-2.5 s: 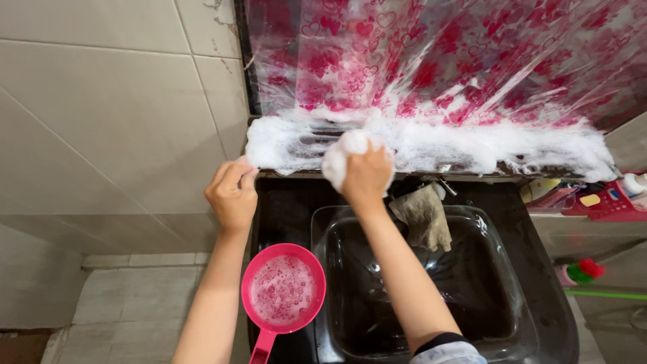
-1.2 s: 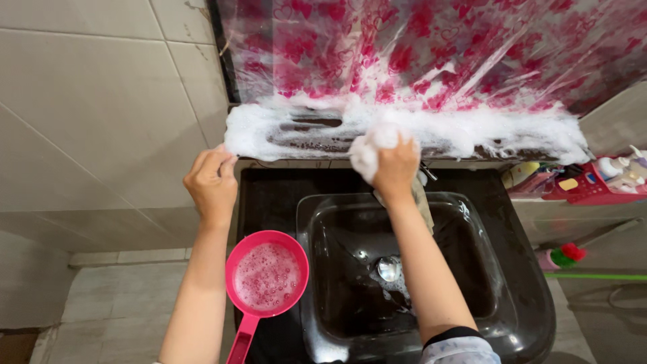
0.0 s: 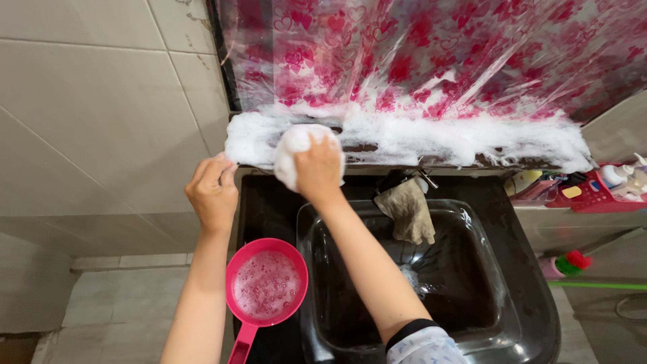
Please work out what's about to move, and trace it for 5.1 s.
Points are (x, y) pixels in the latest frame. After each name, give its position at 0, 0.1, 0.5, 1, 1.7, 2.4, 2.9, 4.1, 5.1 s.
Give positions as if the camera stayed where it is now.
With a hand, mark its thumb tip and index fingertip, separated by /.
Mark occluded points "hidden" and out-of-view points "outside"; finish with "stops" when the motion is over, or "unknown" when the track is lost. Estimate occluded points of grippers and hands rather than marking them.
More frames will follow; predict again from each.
white soapy cloth: (306, 156) (322, 153) (386, 157) (336, 144) (342, 148) (297, 152) (373, 160) (335, 172) (357, 152)
right hand: (285, 162)/(290, 137) (301, 161)/(306, 138) (361, 161)/(375, 138) (316, 146)/(328, 136) (328, 159)/(332, 134) (283, 159)/(284, 140) (350, 158)/(360, 145) (355, 153)/(339, 144) (348, 162)/(356, 136)

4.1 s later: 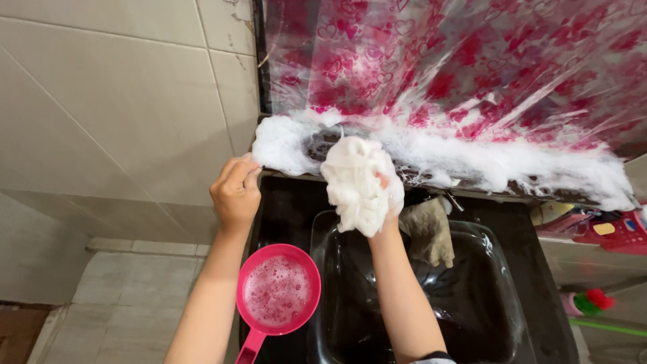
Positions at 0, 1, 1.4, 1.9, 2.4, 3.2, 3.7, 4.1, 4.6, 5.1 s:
white soapy cloth: (360, 183) (385, 165) (321, 158) (397, 169) (338, 157) (414, 173) (392, 160) (367, 159) (341, 155) (393, 163)
right hand: (383, 166)/(367, 155) (374, 174)/(386, 149) (305, 156)/(313, 135) (374, 170)/(388, 152) (322, 168)/(331, 148) (399, 164)/(401, 154) (384, 158)/(394, 138) (350, 175)/(356, 149) (328, 162)/(338, 144) (375, 166)/(391, 143)

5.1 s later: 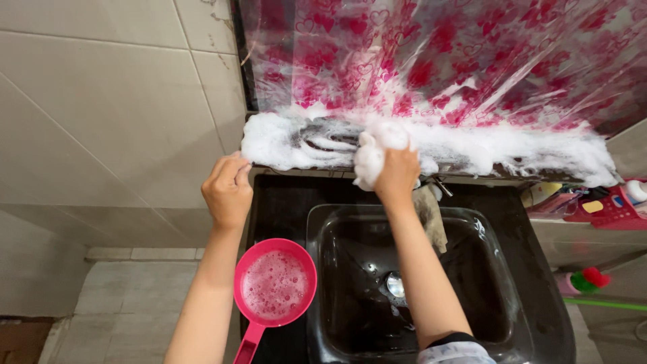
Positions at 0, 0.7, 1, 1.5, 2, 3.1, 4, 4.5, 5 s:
white soapy cloth: (382, 153) (358, 149) (402, 153) (324, 144) (381, 153) (378, 159) (433, 170) (467, 174) (526, 182)
left hand: (245, 165)/(244, 162) (247, 163)/(246, 160) (245, 163)/(245, 160) (243, 161)/(243, 159) (245, 162)/(244, 160) (267, 179)/(259, 164) (396, 208)/(409, 161) (390, 201)/(407, 161) (390, 207)/(399, 162)
right hand: (365, 157)/(379, 133) (344, 153)/(354, 133) (381, 151)/(394, 135) (305, 144)/(314, 123) (365, 156)/(373, 137) (361, 173)/(369, 148) (423, 182)/(423, 161) (446, 191)/(448, 170) (500, 193)/(515, 169)

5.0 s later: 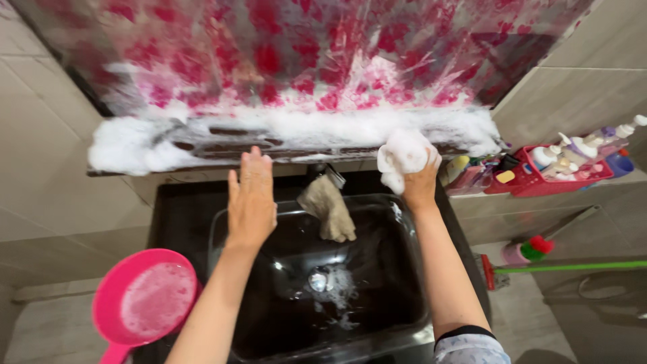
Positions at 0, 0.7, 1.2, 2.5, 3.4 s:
white soapy cloth: (404, 158) (480, 149) (348, 160) (430, 155) (332, 163)
left hand: (272, 202)/(266, 156) (286, 202)/(268, 156) (286, 204)/(267, 158) stops
right hand: (387, 172)/(391, 147) (461, 144)/(478, 133) (337, 169)/(334, 149) (415, 166)/(423, 142) (323, 175)/(318, 153)

